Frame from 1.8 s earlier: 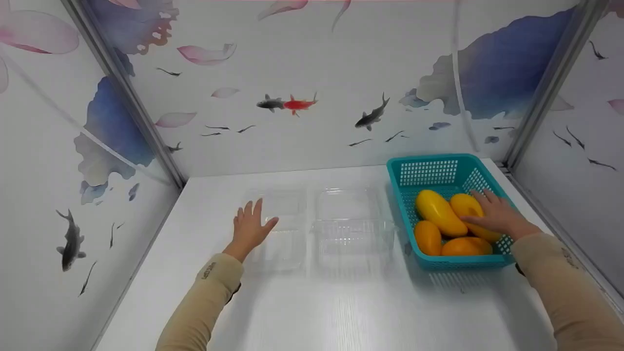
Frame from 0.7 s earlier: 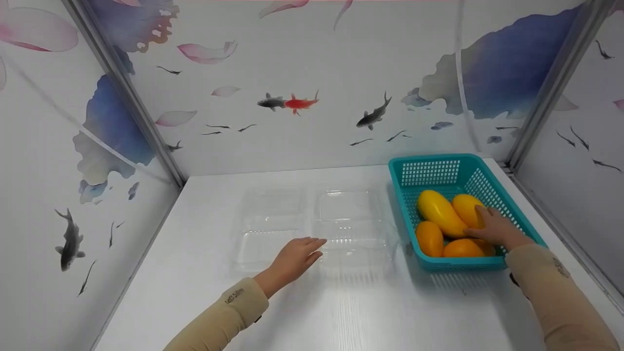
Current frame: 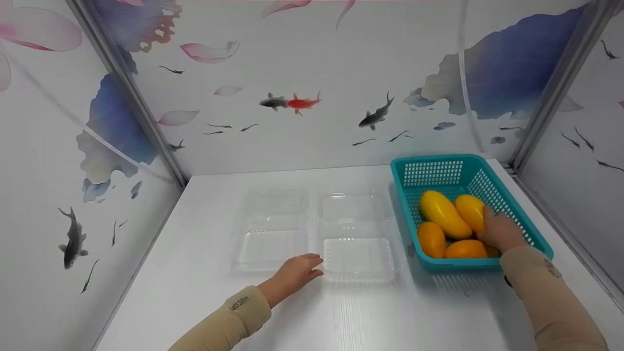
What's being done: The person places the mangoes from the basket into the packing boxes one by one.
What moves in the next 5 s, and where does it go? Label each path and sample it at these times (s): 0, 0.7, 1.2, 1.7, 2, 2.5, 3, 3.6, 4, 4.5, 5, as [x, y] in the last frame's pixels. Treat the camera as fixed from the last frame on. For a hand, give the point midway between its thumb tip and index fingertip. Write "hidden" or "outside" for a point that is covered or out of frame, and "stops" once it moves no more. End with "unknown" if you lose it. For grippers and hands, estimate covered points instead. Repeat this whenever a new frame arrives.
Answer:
large yellow mango: [474, 214] [472, 211] [471, 203] [456, 182] [429, 183] [386, 202] [356, 235] [347, 250] stops
right hand: [481, 219] [482, 220] [481, 209] [466, 188] [443, 184] [398, 204] [370, 239] [361, 251] [358, 257] [361, 253] [399, 197]

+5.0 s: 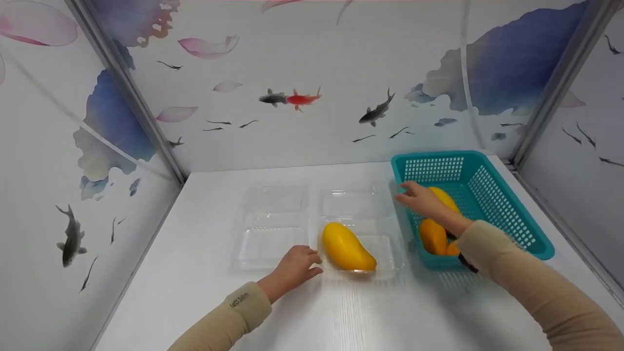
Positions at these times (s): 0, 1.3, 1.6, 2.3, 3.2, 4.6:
small orange mango: [454, 250] [470, 247] [468, 247] [467, 245] [444, 200] [370, 240]
right hand: [400, 194] [470, 244] [469, 247] [466, 249] [447, 203] [376, 236]

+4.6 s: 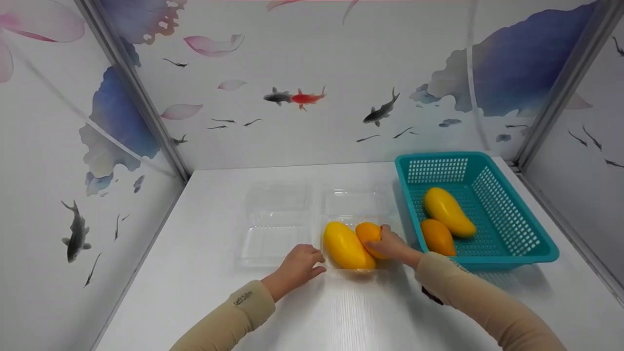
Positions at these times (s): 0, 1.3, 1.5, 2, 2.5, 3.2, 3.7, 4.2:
right hand: [379, 235] [395, 200] [397, 199] [398, 196] [398, 193] [406, 190] [408, 229] [408, 256]

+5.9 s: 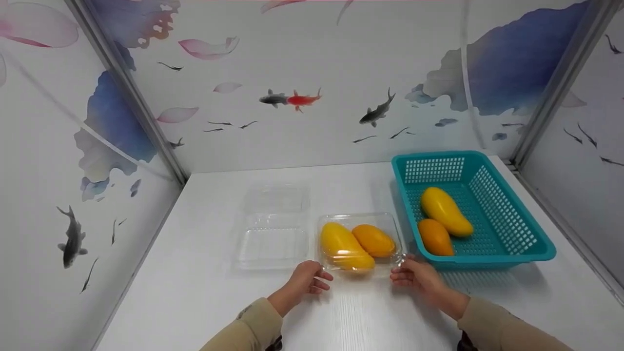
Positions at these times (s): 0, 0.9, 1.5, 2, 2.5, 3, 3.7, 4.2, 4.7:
large yellow mango: [344, 249] [344, 249] [346, 243] [345, 210] [341, 191] stops
small orange mango: [373, 241] [373, 241] [375, 238] [370, 204] [364, 185] stops
clear plastic clamshell box: [360, 244] [360, 245] [360, 240] [355, 205] [352, 188] stops
clear plastic clamshell box: [274, 226] [274, 226] [274, 226] [274, 226] [274, 226] [274, 226] [274, 226] [274, 226] [280, 238]
left hand: [328, 269] [326, 273] [354, 263] [356, 224] [360, 207] [283, 195] [243, 230] [241, 235] [250, 252]
right hand: [404, 261] [408, 284] [429, 252] [430, 251] [429, 251] [445, 218] [447, 194] [446, 196] [439, 198]

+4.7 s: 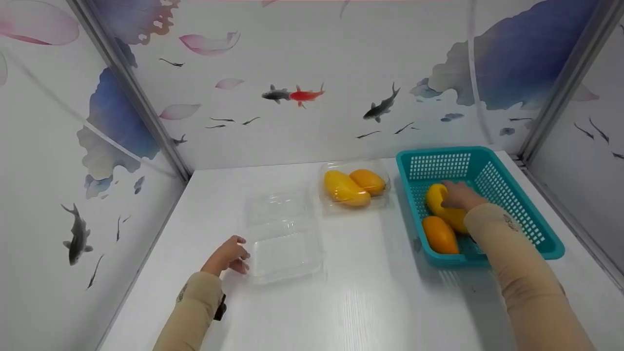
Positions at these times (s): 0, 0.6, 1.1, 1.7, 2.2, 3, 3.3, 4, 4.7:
large yellow mango: [449, 208] [449, 208] [449, 208] [449, 208] [449, 208] [445, 205] [443, 205] [446, 187] [420, 185]
clear plastic clamshell box: [283, 235] [289, 225] [311, 210] [352, 231] [357, 240] stops
left hand: [253, 249] [255, 227] [277, 224] [310, 251] [320, 264] stops
right hand: [444, 195] [445, 196] [446, 195] [444, 196] [443, 198] [444, 200] [440, 201] [443, 177] [421, 176]

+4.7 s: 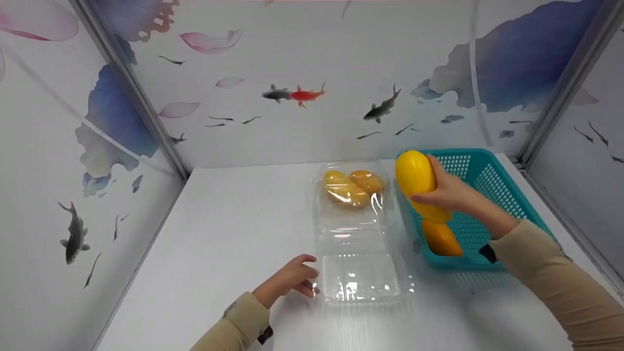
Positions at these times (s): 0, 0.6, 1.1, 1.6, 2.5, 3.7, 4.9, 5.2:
large yellow mango: [421, 186] [368, 232] [350, 263] [346, 270] stops
small orange mango: [442, 238] [442, 238] [442, 238] [442, 238] [442, 238] [441, 239] [446, 223] [448, 212]
right hand: [421, 177] [366, 220] [347, 253] [343, 263] [347, 248] [428, 225] [436, 213] [437, 204]

